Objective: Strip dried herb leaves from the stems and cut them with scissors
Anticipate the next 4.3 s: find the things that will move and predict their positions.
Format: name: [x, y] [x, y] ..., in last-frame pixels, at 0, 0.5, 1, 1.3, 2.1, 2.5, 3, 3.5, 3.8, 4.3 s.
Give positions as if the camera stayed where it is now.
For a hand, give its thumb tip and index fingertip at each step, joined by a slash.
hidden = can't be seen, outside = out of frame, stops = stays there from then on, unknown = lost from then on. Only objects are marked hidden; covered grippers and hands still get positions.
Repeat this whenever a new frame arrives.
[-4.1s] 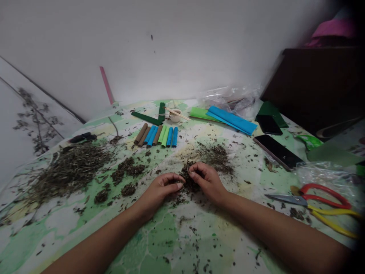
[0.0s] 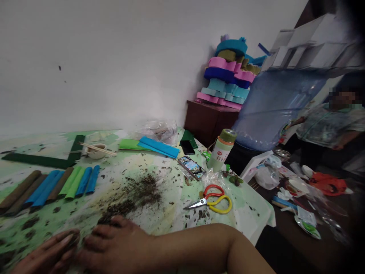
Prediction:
small bunch of dried herb stems and leaves: hidden [78, 241] [88, 232] [88, 234] [89, 234] [105, 219] [107, 223] stops

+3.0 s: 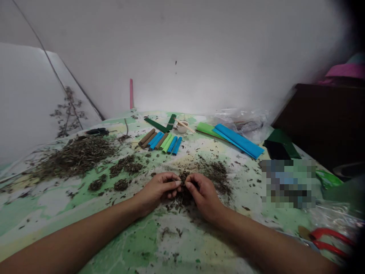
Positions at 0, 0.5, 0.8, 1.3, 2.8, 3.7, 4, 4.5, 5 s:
small bunch of dried herb stems and leaves: [183, 183] [183, 185] [184, 183] [183, 184] [184, 186] [178, 186] [176, 185] [178, 190] [184, 186]
left hand: [184, 183]/[182, 185] [185, 184]/[182, 189] [184, 184]/[181, 189] [184, 185]/[181, 188] [184, 187]/[183, 186] [185, 188]/[181, 189] [184, 191]/[185, 187] [185, 197]/[187, 181] [184, 188]/[183, 187]
right hand: [187, 183]/[187, 189] [186, 184]/[186, 190] [189, 180]/[191, 189] [187, 183]/[189, 189] [186, 184]/[187, 190] [219, 158]/[217, 164] [211, 159]/[211, 161] [182, 190]/[177, 191] [186, 183]/[189, 193]

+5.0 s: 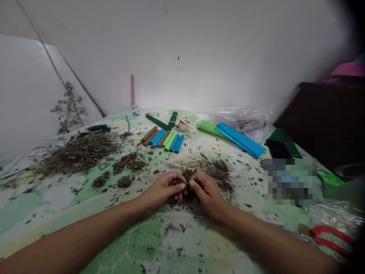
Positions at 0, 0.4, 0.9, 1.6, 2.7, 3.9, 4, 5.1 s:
small bunch of dried herb stems and leaves: [187, 183] [185, 185] [186, 183] [185, 184] [187, 184] [180, 189] [181, 187] [186, 182]
left hand: [188, 186]/[186, 185] [190, 187]/[186, 189] [187, 185]/[186, 186] [187, 184]/[185, 185] [187, 185]/[185, 186] [190, 198]/[187, 188] [190, 195]/[187, 188] [184, 182]/[184, 182]
right hand: [189, 181]/[192, 190] [187, 183]/[192, 189] [190, 183]/[188, 187] [187, 185]/[185, 182] [191, 180]/[191, 186] [187, 187]/[187, 193] [188, 185]/[188, 190] [191, 182]/[191, 186]

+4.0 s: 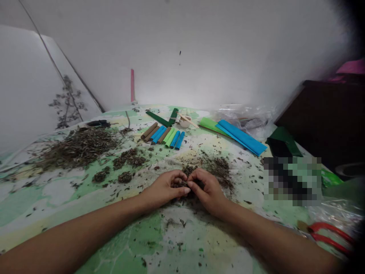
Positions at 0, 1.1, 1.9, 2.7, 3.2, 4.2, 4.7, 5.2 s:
small bunch of dried herb stems and leaves: [182, 183] [187, 179] [187, 181] [188, 181] [188, 181] [185, 185] [189, 182] [189, 182]
left hand: [191, 191]/[187, 185] [185, 178]/[185, 178] [186, 182]/[185, 181] [189, 184]/[187, 182] [188, 181]/[187, 180] [190, 186]/[187, 190] [190, 183]/[186, 181] [189, 186]/[186, 183]

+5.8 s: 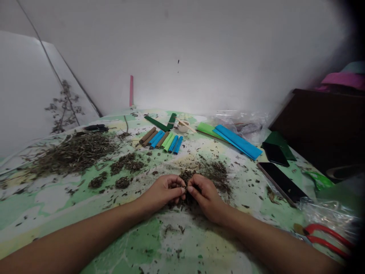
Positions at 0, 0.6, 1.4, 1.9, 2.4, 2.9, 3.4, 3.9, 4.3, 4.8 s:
right hand: [189, 187]/[190, 193] [187, 186]/[190, 192] [188, 187]/[189, 188] [192, 180]/[195, 190] [189, 186]/[190, 190] [189, 185]/[191, 190] [189, 184]/[190, 190] [191, 182]/[192, 188] [191, 183]/[191, 188] [188, 184]/[188, 190]

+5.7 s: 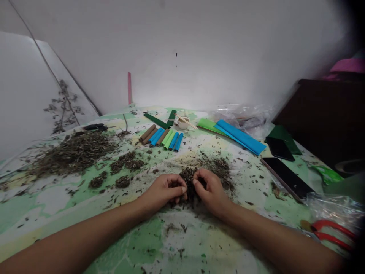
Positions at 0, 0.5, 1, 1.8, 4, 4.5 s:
small bunch of dried herb stems and leaves: [188, 186] [187, 186] [186, 185] [187, 186] hidden [185, 179]
left hand: [189, 189]/[186, 191] [190, 189]/[185, 183] stops
right hand: [194, 181]/[196, 187] [190, 183]/[190, 187] [190, 185]/[190, 189] [192, 182]/[192, 187] [74, 141]/[75, 134] [188, 173]/[186, 176]

